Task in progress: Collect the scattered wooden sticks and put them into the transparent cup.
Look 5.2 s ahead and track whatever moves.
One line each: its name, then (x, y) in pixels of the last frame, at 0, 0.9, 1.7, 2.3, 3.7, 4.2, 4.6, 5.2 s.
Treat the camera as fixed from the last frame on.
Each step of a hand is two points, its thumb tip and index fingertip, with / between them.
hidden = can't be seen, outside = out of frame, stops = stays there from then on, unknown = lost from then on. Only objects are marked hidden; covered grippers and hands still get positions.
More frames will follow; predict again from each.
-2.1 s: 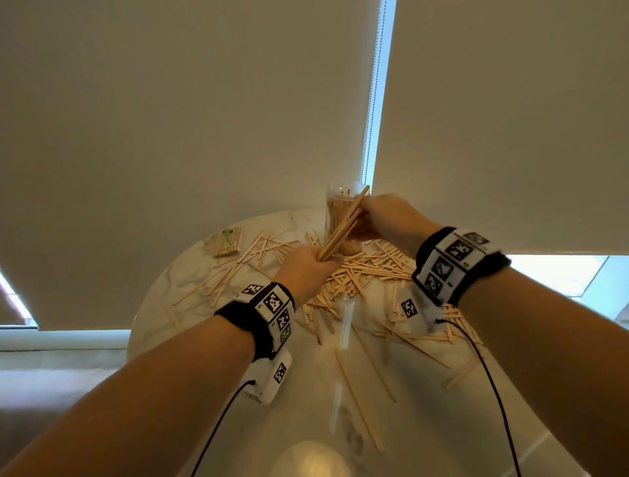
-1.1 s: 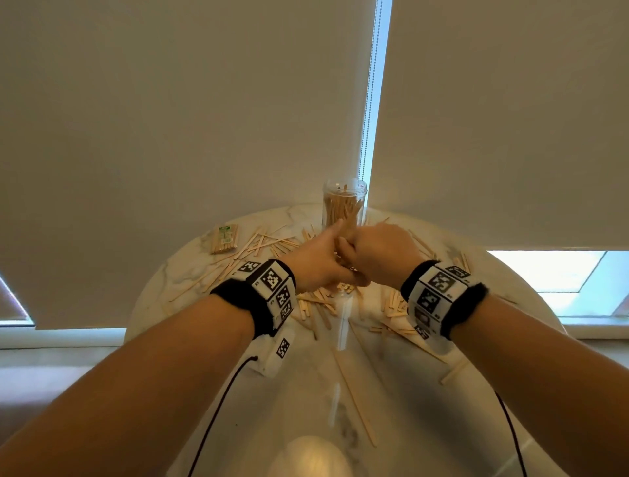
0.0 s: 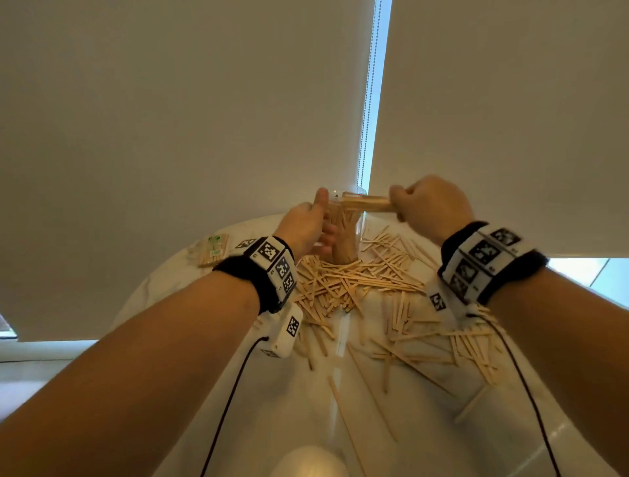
bundle of wooden sticks: (374, 204) (344, 215) (341, 233) hidden hidden hidden hidden hidden
bundle of wooden sticks: hidden hidden hidden hidden hidden (275, 334) (294, 268) (323, 258)
small bunch of wooden sticks: hidden hidden hidden hidden (380, 356) (381, 356) (376, 302) hidden
left hand: (329, 188)/(331, 216) (353, 215)/(322, 185) (349, 216)/(321, 185) (312, 271)/(285, 266) (296, 322)/(288, 308) (282, 321)/(276, 311) (294, 279)/(290, 278) (333, 258)/(336, 255)
right hand: (395, 184)/(402, 215) (340, 197)/(340, 197) (334, 198)/(330, 196) (356, 333)/(412, 344) (383, 360)/(381, 352) (383, 354)/(384, 352) (367, 288)/(366, 284) (329, 254)/(330, 255)

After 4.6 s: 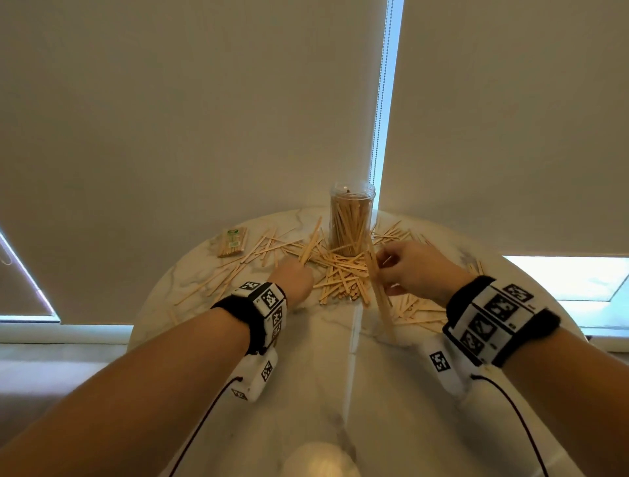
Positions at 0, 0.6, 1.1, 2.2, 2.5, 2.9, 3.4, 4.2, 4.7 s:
bundle of wooden sticks: (305, 258) (331, 248) (351, 244) (354, 260) (356, 264) (338, 238) (346, 254) (310, 195) (339, 242)
left hand: (304, 268)/(301, 267) (340, 247)/(343, 245) (363, 240)/(365, 257) (372, 254)/(366, 275) (374, 256)/(368, 282) (350, 234)/(358, 242) (369, 251)/(371, 260) (322, 175)/(330, 194) (357, 258)/(339, 271)
right hand: (371, 275)/(370, 271) (336, 244)/(338, 245) (379, 177)/(382, 165) (365, 255)/(347, 249) (368, 262)/(353, 257) (363, 225)/(364, 217) (333, 210)/(330, 229) (320, 282)/(328, 291) (360, 179)/(357, 206)

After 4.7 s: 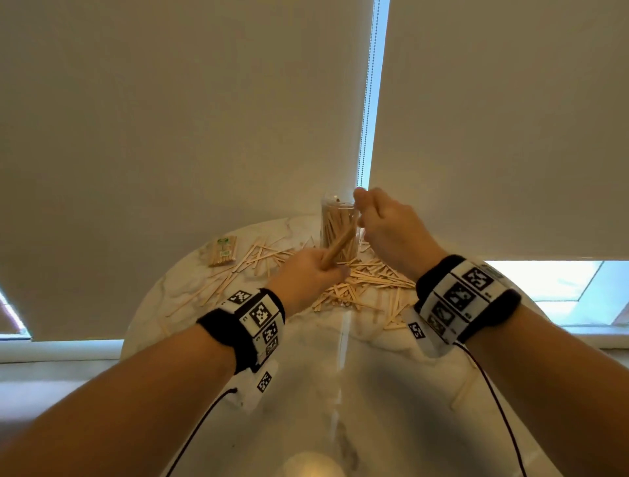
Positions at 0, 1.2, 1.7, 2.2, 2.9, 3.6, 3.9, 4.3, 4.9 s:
bundle of wooden sticks: (335, 250) (346, 214) (342, 234) hidden hidden hidden hidden hidden hidden
small bunch of wooden sticks: hidden hidden hidden hidden hidden (296, 299) (320, 280) (352, 289) hidden
left hand: (353, 265)/(336, 278) (351, 217)/(324, 187) (343, 220)/(321, 188) (316, 274)/(289, 272) (299, 307)/(282, 308) (292, 318)/(285, 311) (312, 295)/(320, 311) (346, 300)/(359, 313) (277, 279)/(260, 290)
right hand: (356, 190)/(352, 215) (342, 190)/(344, 193) (328, 191)/(337, 200) (389, 288)/(405, 300) (446, 385)/(455, 403) (400, 356)/(401, 366) (371, 310)/(373, 320) (352, 286)/(362, 288) (353, 268)/(369, 275)

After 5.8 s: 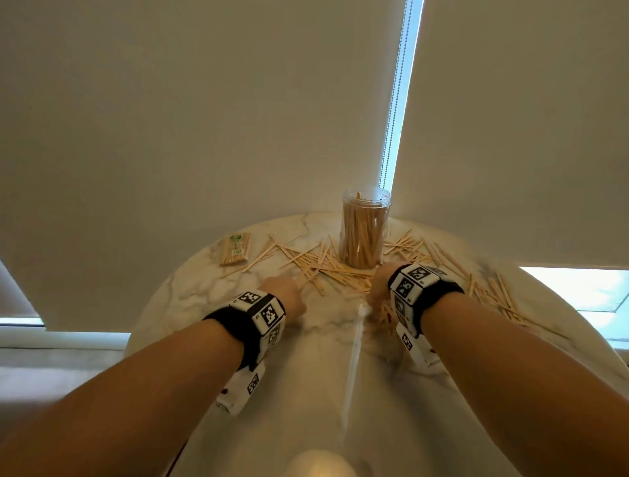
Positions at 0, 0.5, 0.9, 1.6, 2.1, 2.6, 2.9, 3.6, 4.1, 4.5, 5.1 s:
bundle of wooden sticks: hidden (314, 275) (319, 279) (319, 265) (319, 250) (320, 248) (317, 247) (358, 248) (322, 236) (370, 241) (360, 238)
loose handful of wooden sticks: (383, 313) (385, 317) (387, 308) (343, 291) hidden hidden hidden hidden hidden hidden hidden
left hand: (301, 304)/(291, 307) (315, 271)/(322, 281) (323, 272)/(328, 286) (326, 257)/(336, 260) (319, 232)/(324, 233) (316, 225)/(322, 229) (314, 224)/(320, 230) (372, 244)/(375, 256) (331, 223)/(339, 238) (390, 248)/(383, 263) (373, 246)/(375, 265)
right hand: (373, 303)/(381, 301) (376, 299)/(387, 300) (384, 288)/(385, 293) (336, 277)/(333, 263) (331, 295)/(342, 295) (339, 288)/(345, 294) (343, 290)/(346, 295) (391, 208)/(387, 207) (335, 256)/(341, 265) (445, 141)/(423, 139) (389, 195)/(372, 220)

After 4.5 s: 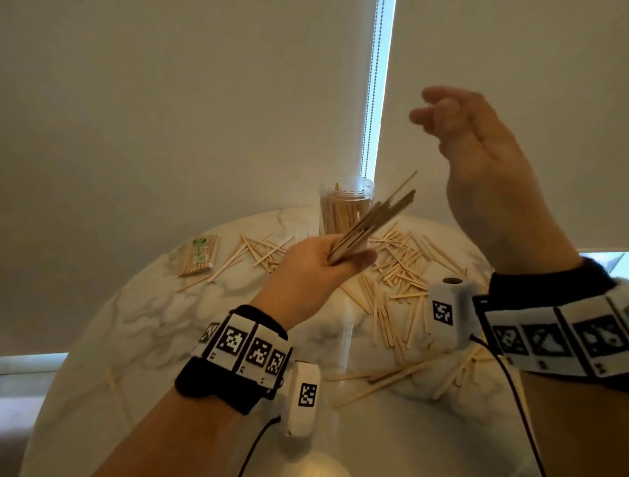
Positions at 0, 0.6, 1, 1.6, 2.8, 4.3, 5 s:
bundle of wooden sticks: (352, 243) (340, 239) (310, 251) (335, 244) (347, 236) (402, 144) (348, 210)
left hand: (377, 250)/(369, 269) (355, 248)/(359, 270) (343, 234)/(347, 247) (351, 245)/(352, 272) (265, 202)/(286, 220) (373, 201)/(319, 188) (358, 218)/(319, 179)
right hand: (444, 107)/(414, 108) (372, 185)/(353, 216) (377, 246)/(367, 246) (380, 144)/(369, 136) (390, 205)/(397, 244) (420, 115)/(426, 134) (334, 184)/(343, 190)

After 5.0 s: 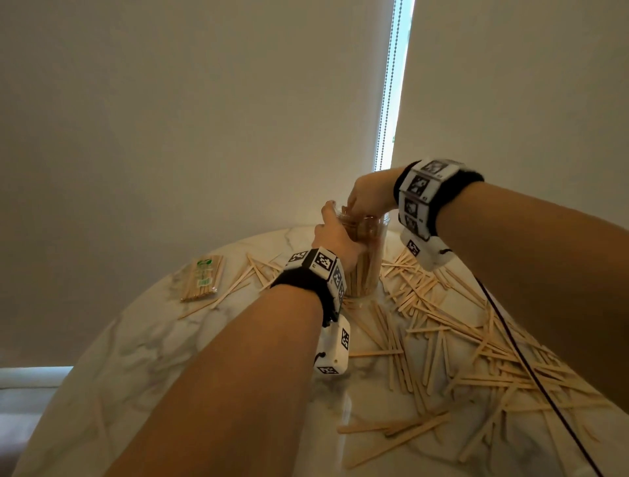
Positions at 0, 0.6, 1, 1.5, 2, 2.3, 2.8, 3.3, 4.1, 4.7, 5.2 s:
bundle of wooden sticks: (361, 234) (361, 253) hidden hidden hidden hidden hidden hidden hidden hidden hidden
bundle of wooden sticks: hidden hidden hidden (302, 319) (318, 304) (316, 307) (344, 296) (320, 295) (308, 269) (318, 324) (335, 307)
small bunch of wooden sticks: (396, 356) (396, 356) (396, 356) (396, 365) (396, 374) (394, 350) (369, 319) hidden hidden hidden hidden
few wooden sticks: hidden hidden hidden (369, 443) (369, 443) (369, 443) (369, 443) (369, 443) (369, 443) (383, 414) (402, 300)
left hand: (371, 243)/(330, 201) (369, 243)/(328, 201) (341, 288)/(320, 277) (281, 342)/(279, 329) (307, 338)/(299, 331) (304, 352)/(300, 344) (350, 279)/(348, 305) (330, 272)/(340, 287) (322, 254)/(326, 283) (340, 379)/(324, 358) (348, 287)/(364, 302)
right hand: (347, 208)/(356, 213) (350, 200)/(352, 203) (370, 308)/(401, 321) (374, 350)/(384, 345) (380, 352)/(389, 346) (390, 354)/(398, 344) (367, 317)/(370, 325) (371, 279)/(367, 268) (345, 364)/(341, 358) (398, 433)/(394, 425) (403, 305)/(405, 292)

